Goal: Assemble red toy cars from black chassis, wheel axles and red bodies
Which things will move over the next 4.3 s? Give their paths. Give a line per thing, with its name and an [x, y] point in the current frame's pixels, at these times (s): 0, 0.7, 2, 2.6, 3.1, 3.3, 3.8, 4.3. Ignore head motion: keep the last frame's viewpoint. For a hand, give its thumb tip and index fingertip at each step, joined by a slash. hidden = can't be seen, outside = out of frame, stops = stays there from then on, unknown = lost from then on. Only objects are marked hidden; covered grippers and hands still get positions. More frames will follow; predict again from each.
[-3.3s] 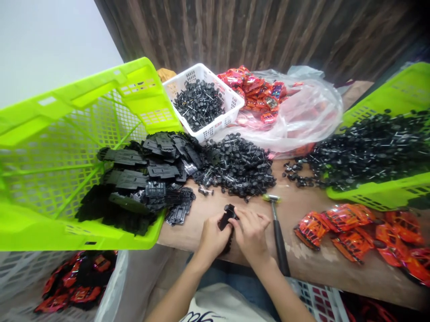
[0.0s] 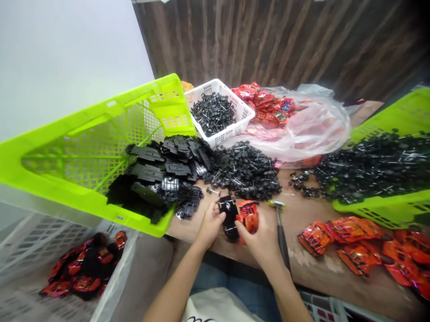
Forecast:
black car chassis: [229, 218] [233, 222] [252, 219] [250, 221] [248, 223] [248, 223] [248, 224] [249, 218]
red car body: [248, 216] [241, 222] [253, 225] [249, 218] [250, 218] [251, 222] [244, 216] hidden
small black-handled hammer: [282, 234] [282, 234] [282, 234] [282, 234] [282, 234] [282, 234] [282, 234] [294, 234]
left hand: [229, 213]/[223, 199] [245, 224]/[240, 209] [248, 224]/[246, 210] [247, 223]/[248, 213] [252, 226]/[254, 217] [250, 221]/[253, 219] [254, 216]/[252, 217] [243, 212]/[243, 206]
right hand: [240, 221]/[251, 210] [243, 227]/[244, 209] [260, 230]/[258, 225] [257, 227]/[252, 221] [255, 228]/[253, 217] [258, 226]/[252, 224] [262, 205]/[256, 213] [294, 251]/[290, 250]

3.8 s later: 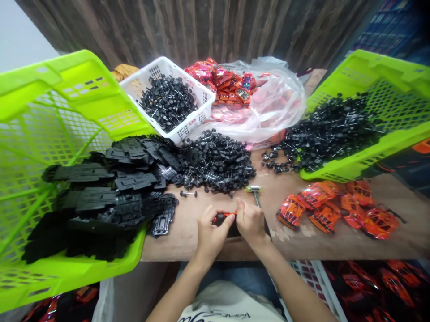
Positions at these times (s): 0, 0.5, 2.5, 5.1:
black car chassis: [228, 224] [230, 215] [242, 204] hidden
red car body: [223, 216] hidden [241, 211] hidden
small black-handled hammer: [258, 202] [274, 220] [267, 218] [267, 218]
left hand: [232, 216]/[231, 216] [222, 210]/[221, 204] unknown
right hand: [239, 200]/[235, 208] [276, 236]/[272, 233] [240, 217]/[245, 204] unknown

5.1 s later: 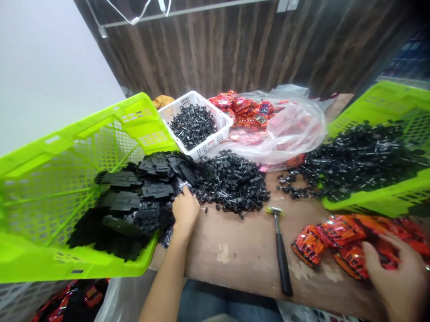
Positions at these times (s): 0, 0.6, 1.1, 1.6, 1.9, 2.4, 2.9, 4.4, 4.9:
black car chassis: hidden [178, 191] [235, 227] [220, 239] [226, 239] [212, 242] [187, 240] hidden hidden
axle with black wheels: hidden [284, 182] [274, 209] [248, 237] [231, 228] [217, 226] [184, 225] hidden hidden
left hand: [194, 196]/[187, 189] [183, 197]/[171, 190] [240, 238]/[228, 217] [224, 238]/[220, 235] [231, 241]/[231, 239] [217, 242]/[212, 242] [190, 231]/[184, 228] unknown

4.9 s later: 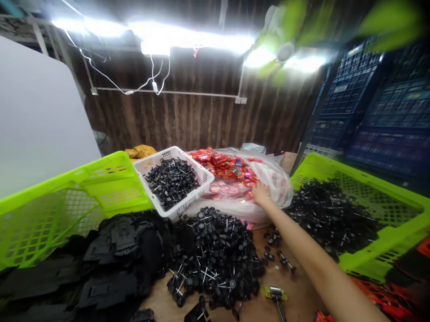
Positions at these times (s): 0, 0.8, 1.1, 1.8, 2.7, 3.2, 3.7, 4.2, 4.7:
right hand: [251, 195]/[254, 189] outside outside outside outside outside outside outside outside

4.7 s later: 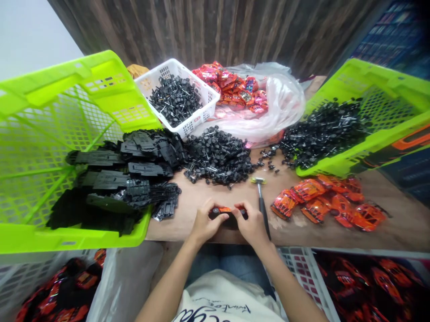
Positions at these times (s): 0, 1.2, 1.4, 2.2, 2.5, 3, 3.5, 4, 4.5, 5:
small black-handled hammer: [263, 208] [269, 218] [248, 187] stops
black car chassis: [228, 219] [225, 202] hidden hidden hidden hidden hidden hidden hidden hidden
red car body: [224, 210] [212, 194] [240, 204] [346, 199] [332, 196] stops
black car chassis: hidden hidden hidden hidden [181, 191] [206, 201] [207, 206] [208, 205] [221, 212] [221, 209]
black car chassis: [166, 203] hidden hidden hidden hidden [181, 208] [182, 202] stops
axle with black wheels: hidden hidden hidden hidden hidden hidden hidden [242, 202] [225, 197] [226, 194]
left hand: [229, 214]/[225, 211] [220, 201]/[215, 181] [234, 209]/[241, 189] [183, 198]/[176, 187] [172, 186]/[174, 186] [202, 190]/[207, 193] [201, 204]/[202, 196] [202, 201]/[203, 190] [226, 211]/[221, 200] [224, 210]/[221, 199]
right hand: [234, 207]/[233, 210] [267, 234]/[264, 233] [249, 210]/[250, 192] [340, 199]/[350, 191] [325, 200]/[340, 189] [274, 166]/[273, 163] [231, 207]/[227, 206] [238, 203]/[239, 198] [228, 204]/[226, 199] [228, 201]/[227, 188]

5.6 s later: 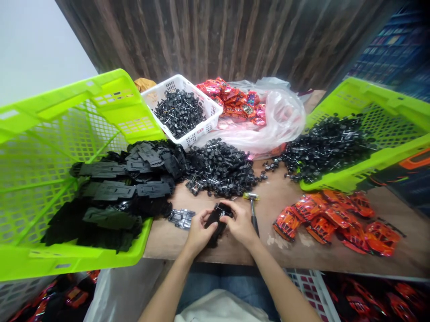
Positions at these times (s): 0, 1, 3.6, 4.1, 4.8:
black car chassis: [217, 223] [214, 208] [221, 207] [231, 221] [229, 218]
red car body: hidden hidden [265, 117] [253, 216] [240, 223]
axle with black wheels: [224, 209] [203, 201] hidden hidden hidden
left hand: [219, 224]/[217, 213] [216, 206]/[206, 205] [220, 199]/[206, 194] [228, 214]/[222, 206] [231, 219]/[230, 209]
right hand: [223, 217]/[219, 203] [237, 211]/[234, 211] [266, 106]/[260, 111] [247, 226]/[255, 210] [235, 233]/[244, 212]

